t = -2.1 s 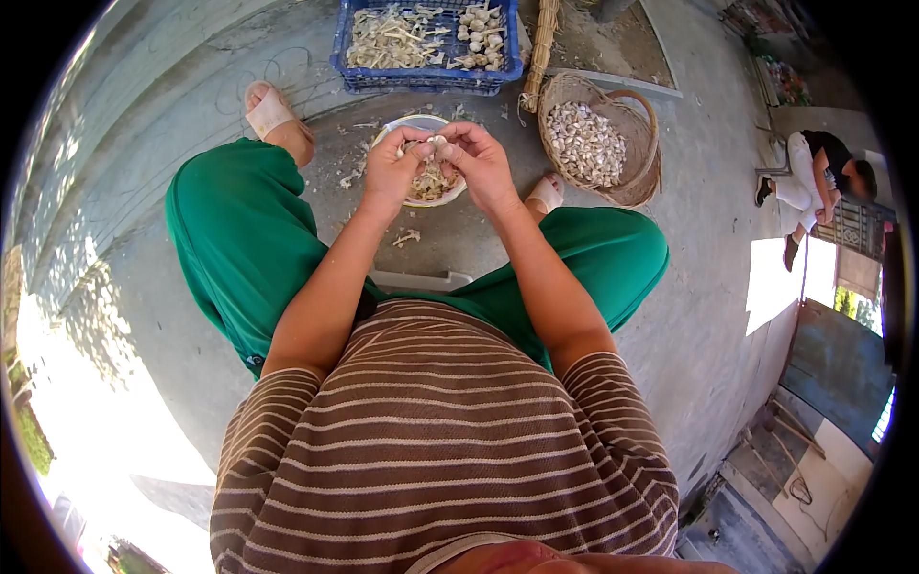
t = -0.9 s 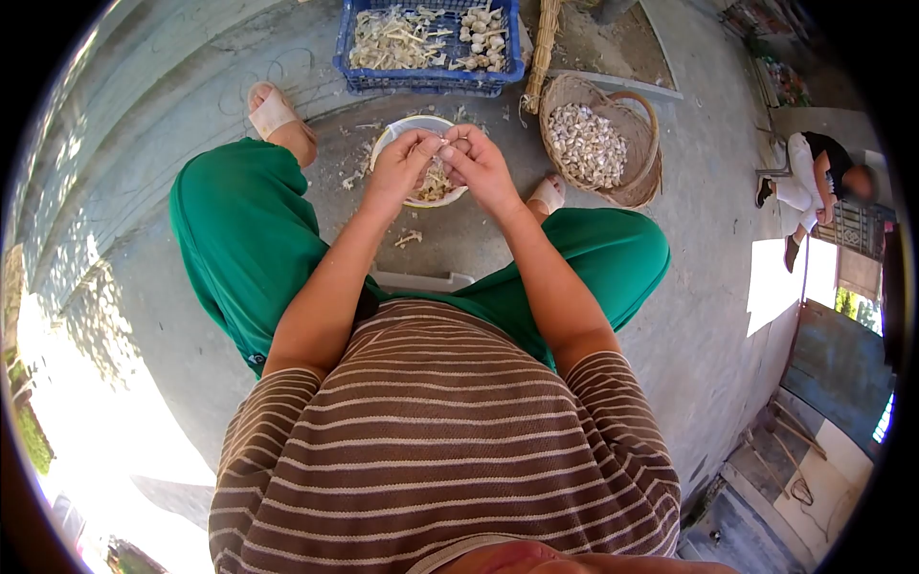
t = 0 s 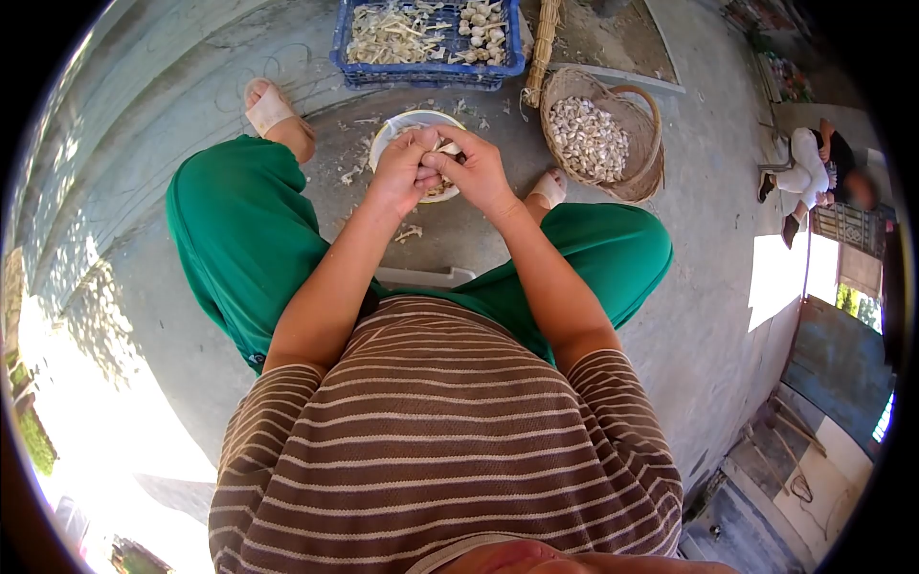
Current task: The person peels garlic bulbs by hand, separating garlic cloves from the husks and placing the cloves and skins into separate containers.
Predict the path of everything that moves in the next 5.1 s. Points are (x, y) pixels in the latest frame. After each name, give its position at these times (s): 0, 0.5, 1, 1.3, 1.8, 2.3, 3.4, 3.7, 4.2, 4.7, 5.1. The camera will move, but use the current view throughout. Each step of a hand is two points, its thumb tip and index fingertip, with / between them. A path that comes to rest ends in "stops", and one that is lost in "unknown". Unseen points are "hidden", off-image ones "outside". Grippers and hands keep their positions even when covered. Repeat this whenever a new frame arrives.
garlic bulb broken into cloves: (444, 149) (421, 148) (460, 151) (582, 136) hidden hidden hidden hidden hidden hidden hidden
white garlic bulb: hidden hidden hidden hidden hidden (464, 57) (457, 139) (445, 134) (443, 141) (437, 136) (437, 136)
left hand: (424, 127)/(431, 141) (380, 117)/(438, 112) (428, 119)/(457, 108) (431, 123)/(438, 117) (435, 121)/(444, 127) (427, 118)/(436, 121) (454, 146)/(453, 128) (442, 139)/(437, 125) stops
right hand: (435, 145)/(432, 129) (473, 129)/(457, 133) (480, 130)/(457, 131) (607, 143)/(588, 120) (508, 54)/(504, 54) (457, 69)/(468, 62) (483, 125)/(457, 132) (462, 137)/(462, 131) (463, 137)/(462, 136) (454, 136)/(450, 134) (453, 136)/(450, 133)

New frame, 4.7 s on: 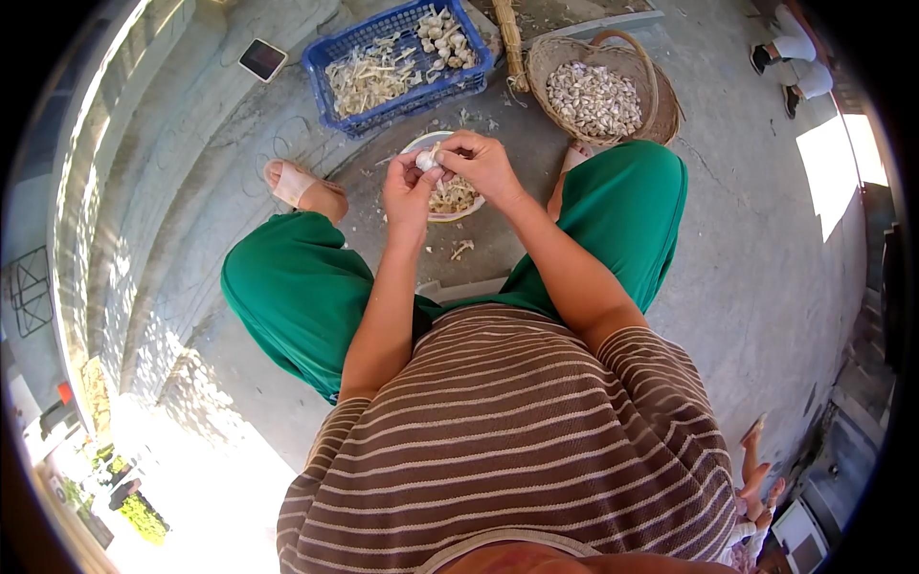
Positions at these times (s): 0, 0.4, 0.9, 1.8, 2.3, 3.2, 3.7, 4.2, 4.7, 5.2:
left hand: (438, 167)/(426, 152) (435, 168)/(426, 154) (423, 166)/(423, 151) (414, 166)/(415, 152) (431, 171)/(423, 151) (435, 175)/(426, 151) (431, 170)/(436, 150) (425, 169)/(428, 149) (436, 177)/(438, 153) (433, 171)/(434, 155)
right hand: (440, 155)/(438, 155) (440, 155)/(438, 153) (442, 153)/(440, 149) (446, 153)/(446, 150) (435, 157)/(430, 158) (438, 165)/(432, 169) (439, 161)/(427, 159) (439, 161)/(426, 162) (440, 170)/(425, 168) (436, 169)/(428, 170)

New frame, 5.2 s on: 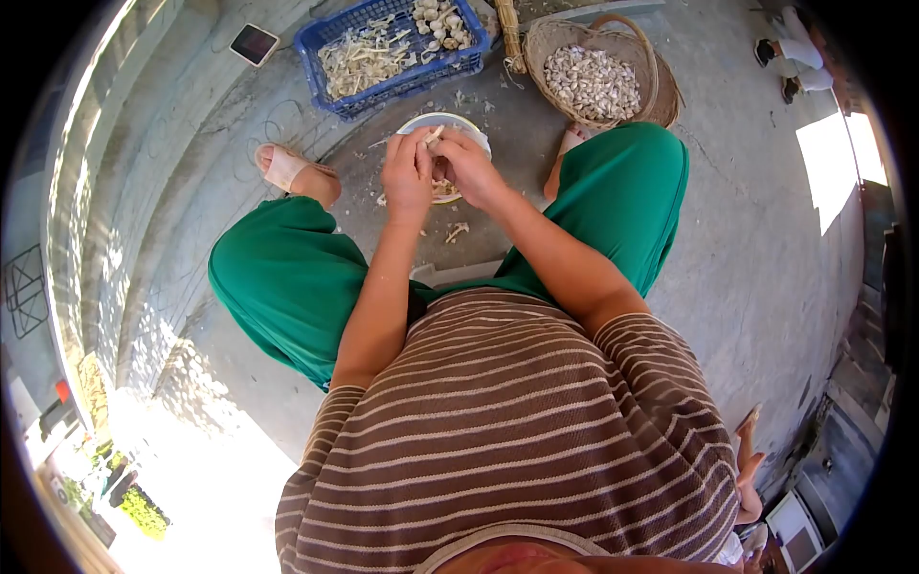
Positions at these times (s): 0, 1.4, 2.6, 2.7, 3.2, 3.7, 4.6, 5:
white garlic bulb: (432, 142) (417, 150) (423, 147) (424, 146) (417, 159) (419, 139) (423, 152) (429, 146)
left hand: (428, 150)/(429, 133) (386, 142)/(397, 141) (419, 144)/(425, 148) (417, 143)/(422, 147) (423, 156)/(424, 147) (425, 145)/(416, 129) (394, 144)/(413, 143) (407, 140)/(416, 149)
right hand: (431, 148)/(422, 149) (440, 135)/(424, 141) (431, 144)/(421, 137) (434, 141)/(421, 135) (523, 96)/(515, 95) (432, 137)/(430, 137) (428, 149)/(427, 159) (423, 149)/(425, 142)

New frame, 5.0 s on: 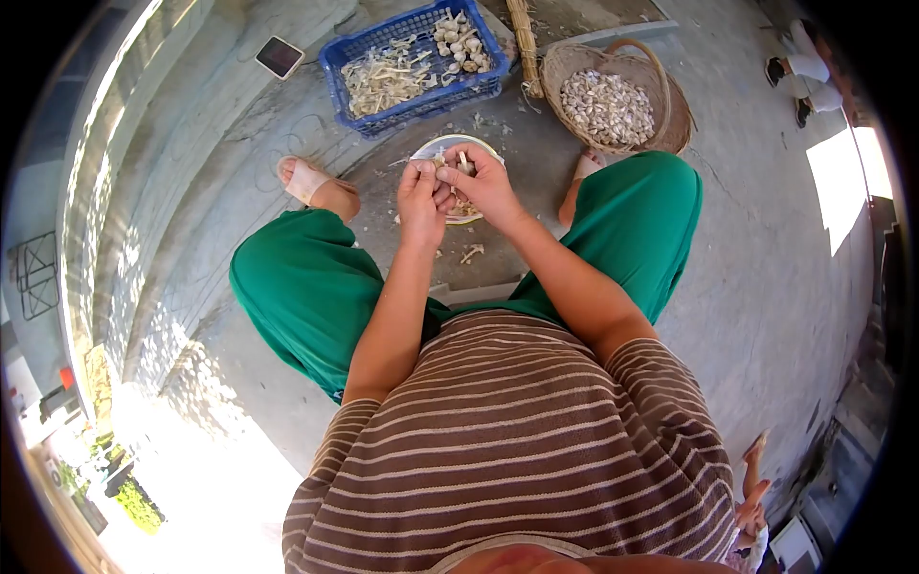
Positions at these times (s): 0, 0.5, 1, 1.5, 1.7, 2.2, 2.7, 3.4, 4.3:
white garlic bulb: (448, 168) (448, 172) (447, 171) (561, 114) (498, 144) (446, 162) (444, 167) (443, 169) (451, 164)
left hand: (427, 162)/(435, 171) (428, 164)/(430, 173) (418, 161)/(426, 168) (433, 170)/(433, 165) (435, 167)/(440, 165) (441, 167)/(448, 160) (436, 165)/(449, 174) (424, 168)/(447, 170) (444, 169)/(448, 165)
right hand: (442, 171)/(445, 164) (444, 175)/(447, 165) (446, 169)/(445, 162) (570, 99)/(557, 94) (507, 125)/(494, 124) (451, 159)/(443, 148) (447, 168)/(446, 159) (456, 164)/(439, 163) (465, 155)/(456, 159)

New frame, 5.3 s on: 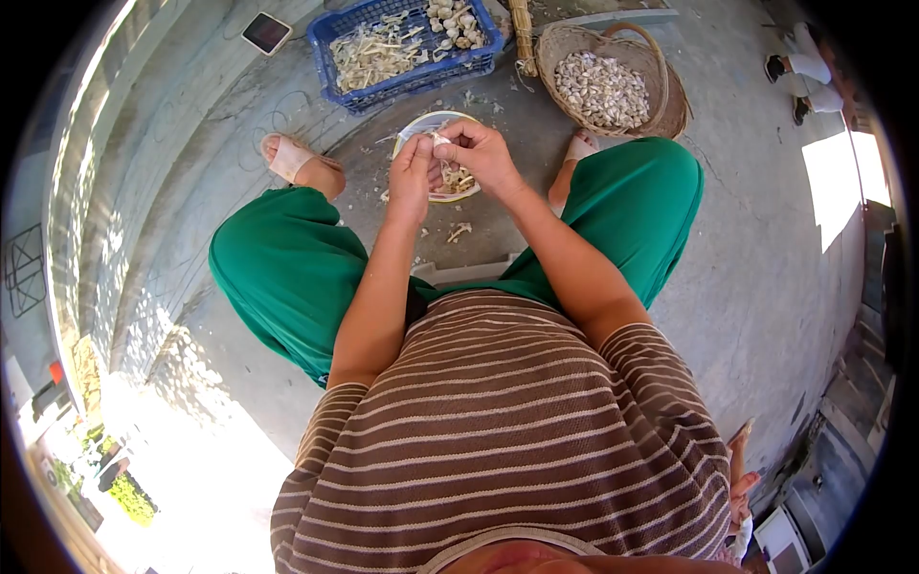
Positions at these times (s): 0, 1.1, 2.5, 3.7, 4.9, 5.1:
white garlic bulb: (437, 142) (429, 139) (439, 143) (522, 101) hidden hidden
left hand: (426, 139)/(437, 148) (423, 141)/(428, 138) (424, 133)/(439, 139) (446, 149)/(438, 146) (444, 130)/(448, 125) (443, 131)/(448, 125)
right hand: (438, 151)/(439, 143) (451, 146)/(438, 135) (453, 141)/(452, 139) (540, 88)/(523, 87) (457, 18)/(452, 19) (436, 38)/(434, 38)

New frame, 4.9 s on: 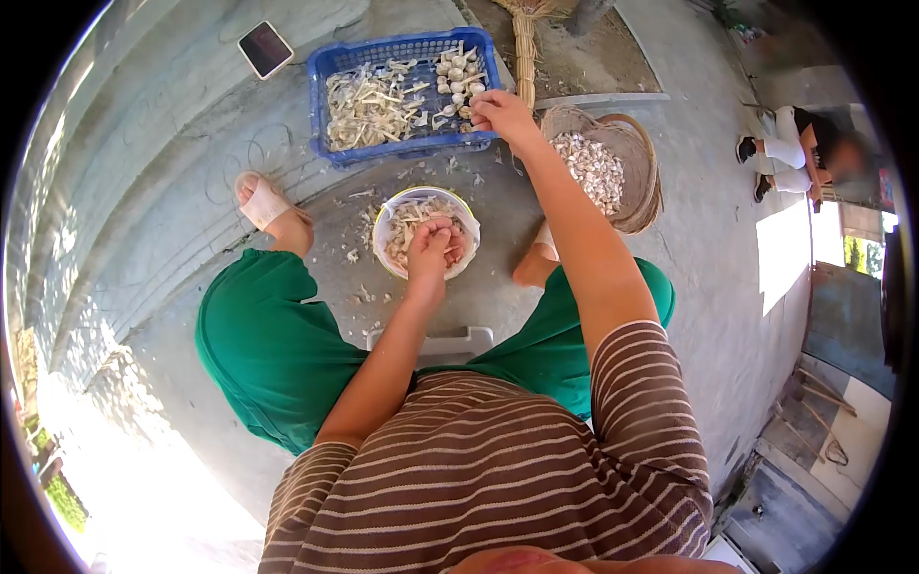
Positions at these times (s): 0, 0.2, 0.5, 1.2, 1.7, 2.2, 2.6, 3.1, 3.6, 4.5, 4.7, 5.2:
white garlic bulb with stem: hidden hidden (443, 113) (431, 211) (442, 245) (436, 250) (437, 250) (432, 252) (444, 256) (426, 250) (426, 253) (427, 260)
left hand: (445, 230)/(449, 223) (442, 227)/(447, 221) (426, 222)/(431, 216) (412, 211)/(420, 208) (433, 241)/(442, 244) (418, 242)/(436, 244) (426, 244)/(440, 241) (425, 246)/(438, 248) (436, 254)/(453, 246) (416, 245)/(423, 244) (422, 244)/(426, 248) (420, 241)/(431, 242)
right hand: (481, 100)/(474, 99) (446, 108)/(443, 107) (451, 108)/(445, 107) (438, 220)/(431, 204) (444, 252)/(449, 243) (454, 240)/(448, 242) (440, 254)/(453, 249) (433, 262)/(446, 256) (458, 257)/(436, 250) (447, 240)/(453, 226) (433, 260)/(436, 241) (440, 260)/(435, 244)

